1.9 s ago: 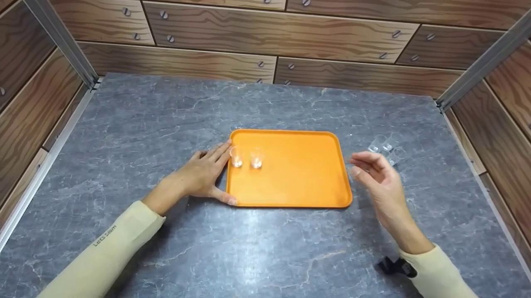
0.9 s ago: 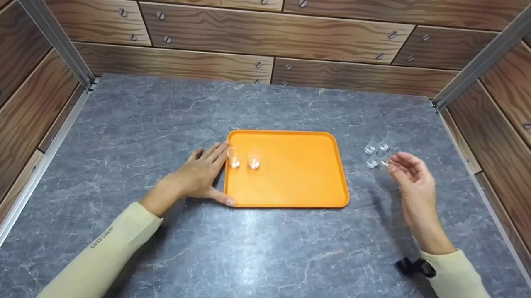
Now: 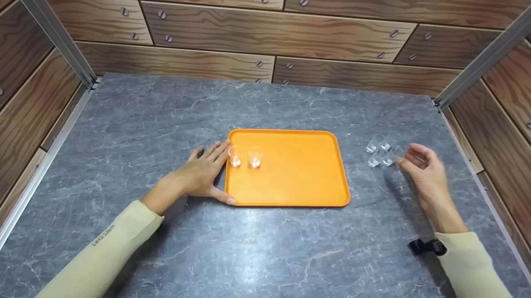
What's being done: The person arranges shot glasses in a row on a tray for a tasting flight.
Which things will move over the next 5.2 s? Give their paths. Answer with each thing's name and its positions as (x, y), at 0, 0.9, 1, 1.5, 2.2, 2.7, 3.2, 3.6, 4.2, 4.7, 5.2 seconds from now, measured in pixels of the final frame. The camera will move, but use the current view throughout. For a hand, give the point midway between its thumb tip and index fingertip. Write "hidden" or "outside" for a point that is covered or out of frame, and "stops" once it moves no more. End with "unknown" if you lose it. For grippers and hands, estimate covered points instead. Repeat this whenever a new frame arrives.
clear shot glass: (392, 156) (392, 157) (392, 156) (393, 158) (399, 157) (401, 160) (406, 162) (406, 163) (393, 163) (379, 161) (364, 159)
right hand: (407, 156) (397, 158) (395, 158) (393, 158) (399, 157) (407, 159) (410, 160) (410, 160) (397, 163) (382, 159) (367, 158)

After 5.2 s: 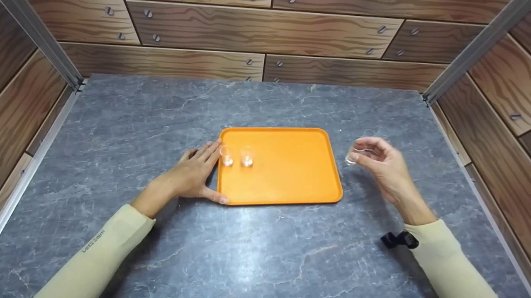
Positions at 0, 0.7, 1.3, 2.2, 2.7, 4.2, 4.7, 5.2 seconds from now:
clear shot glass: (355, 154) (330, 152) (320, 150) (294, 154) (284, 154) (270, 157) stops
right hand: (358, 153) (333, 152) (323, 151) (299, 154) (289, 155) (275, 159) stops

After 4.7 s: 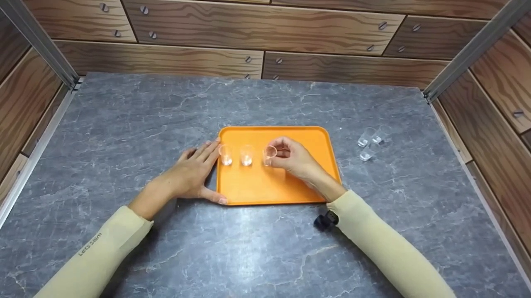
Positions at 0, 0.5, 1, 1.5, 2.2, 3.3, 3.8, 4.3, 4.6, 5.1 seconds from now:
right hand: (274, 160) (276, 159) (288, 156) (301, 150) (321, 153) (356, 156) (370, 154) (379, 151) (380, 150) (376, 150)

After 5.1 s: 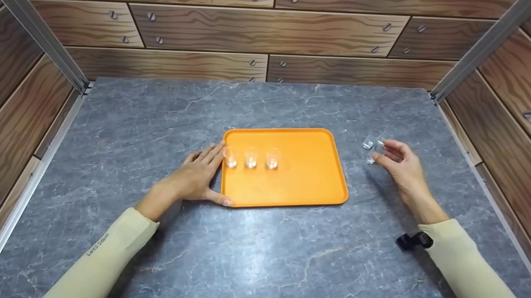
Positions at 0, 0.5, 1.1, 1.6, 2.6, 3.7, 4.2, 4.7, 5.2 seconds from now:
clear shot glass: (374, 155) (375, 154) (374, 156) (373, 156) (375, 153) (366, 153) (360, 151) (349, 152) (335, 151)
right hand: (382, 152) (378, 154) (375, 156) (376, 156) (377, 152) (368, 151) (362, 150) (352, 151) (337, 150)

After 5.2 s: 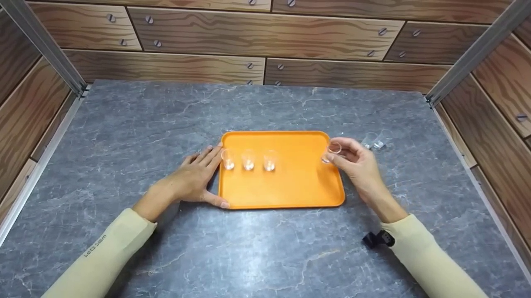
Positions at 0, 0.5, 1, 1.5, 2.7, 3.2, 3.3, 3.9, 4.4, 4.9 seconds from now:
clear shot glass: (331, 154) (321, 155) (313, 156) (304, 159) (296, 161) stops
right hand: (334, 153) (324, 155) (317, 157) (309, 160) (299, 162) (298, 163) (297, 163) (299, 161) (303, 158) (311, 160)

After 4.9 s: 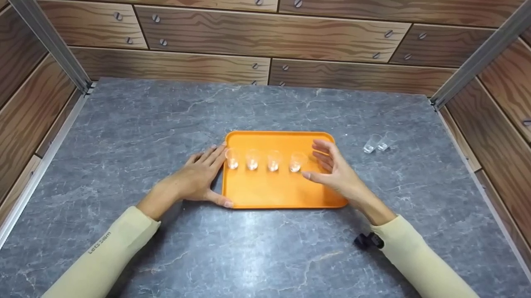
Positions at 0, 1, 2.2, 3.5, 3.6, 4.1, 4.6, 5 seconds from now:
right hand: (315, 161) (349, 159) (395, 149) (393, 141) (392, 142) (390, 143) (394, 145) (396, 147)

